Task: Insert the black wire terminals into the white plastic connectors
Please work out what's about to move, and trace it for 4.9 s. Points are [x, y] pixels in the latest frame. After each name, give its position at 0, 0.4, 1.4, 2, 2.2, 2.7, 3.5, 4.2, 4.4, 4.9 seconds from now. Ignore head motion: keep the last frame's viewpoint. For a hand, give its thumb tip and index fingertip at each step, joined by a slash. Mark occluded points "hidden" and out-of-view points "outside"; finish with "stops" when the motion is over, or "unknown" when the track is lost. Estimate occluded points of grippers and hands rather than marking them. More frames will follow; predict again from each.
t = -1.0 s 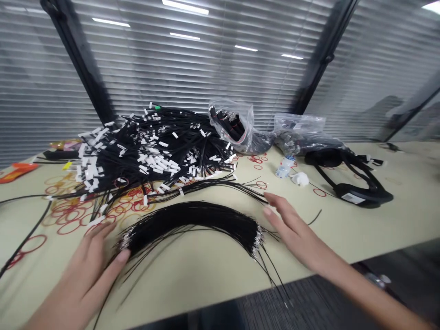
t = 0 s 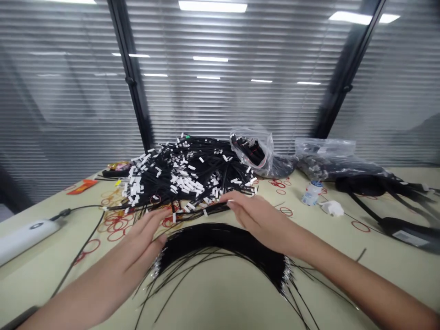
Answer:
bundle of black wires with metal terminals: [217, 236] [207, 234] [213, 240] stops
white plastic connector with attached wires: hidden hidden [176, 214] [193, 203] [189, 212] [183, 216] [191, 222] stops
left hand: [161, 235]/[165, 208] [177, 273]/[176, 224] [181, 216]/[178, 216] [192, 206]/[192, 198] [197, 210]/[195, 208] [188, 212]/[188, 210] [195, 220]/[196, 217] [196, 222]/[196, 217] stops
right hand: [231, 204]/[221, 205] [232, 272]/[233, 221] [220, 206]/[219, 210] [209, 198]/[207, 203] [205, 205]/[201, 205] [206, 222]/[202, 224] [206, 218]/[203, 221] [205, 224]/[206, 231] stops

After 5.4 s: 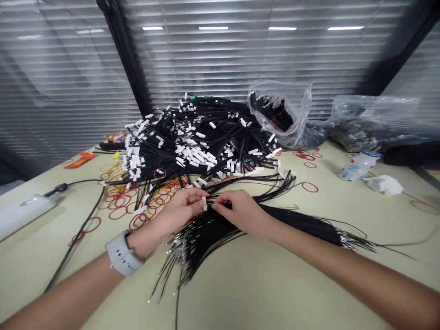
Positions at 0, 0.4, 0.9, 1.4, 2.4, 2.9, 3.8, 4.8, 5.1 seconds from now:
left hand: [210, 202]/[209, 196] [212, 203]/[211, 197] [213, 201]/[211, 195] [212, 203]/[213, 197] [218, 198]/[216, 194] stops
right hand: [216, 204]/[216, 212] [218, 207]/[216, 213] [217, 203]/[215, 210] [219, 207]/[216, 213] [220, 200]/[215, 197] [223, 200]/[219, 207] [218, 202]/[223, 203] [229, 203]/[214, 196] [230, 202]/[217, 197]

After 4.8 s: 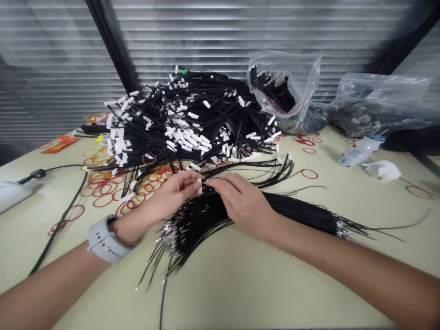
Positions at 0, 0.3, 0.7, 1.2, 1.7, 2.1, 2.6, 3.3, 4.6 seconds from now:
white plastic connector with attached wires: [199, 186] [200, 186] [200, 186] [201, 188] [202, 186] [191, 183] [194, 187] [198, 190] [202, 195]
black wire with metal terminal: hidden hidden hidden hidden hidden [210, 205] [210, 192] [214, 190] [210, 193]
left hand: [208, 183]/[208, 182] [207, 182]/[207, 181] [207, 183]/[206, 182] [205, 184]/[207, 183] [208, 185]/[209, 181] [195, 181]/[196, 179] [199, 186]/[198, 183] [202, 190]/[202, 187] [205, 194]/[210, 192]
right hand: [222, 190]/[206, 183] [222, 189]/[209, 183] [222, 186]/[214, 181] [224, 189]/[214, 184] [216, 188]/[207, 186] [217, 206]/[218, 211] [216, 189]/[216, 196] [221, 190]/[222, 197] [215, 196]/[218, 202]

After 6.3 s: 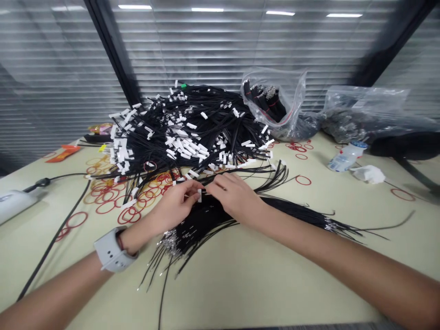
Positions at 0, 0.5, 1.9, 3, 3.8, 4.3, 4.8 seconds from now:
black wire with metal terminal: hidden [208, 213] [214, 192] [213, 194] stops
right hand: [216, 190]/[209, 197] [215, 212]/[213, 217] [220, 191]/[222, 199] [219, 194]/[225, 202] [215, 198]/[218, 203] stops

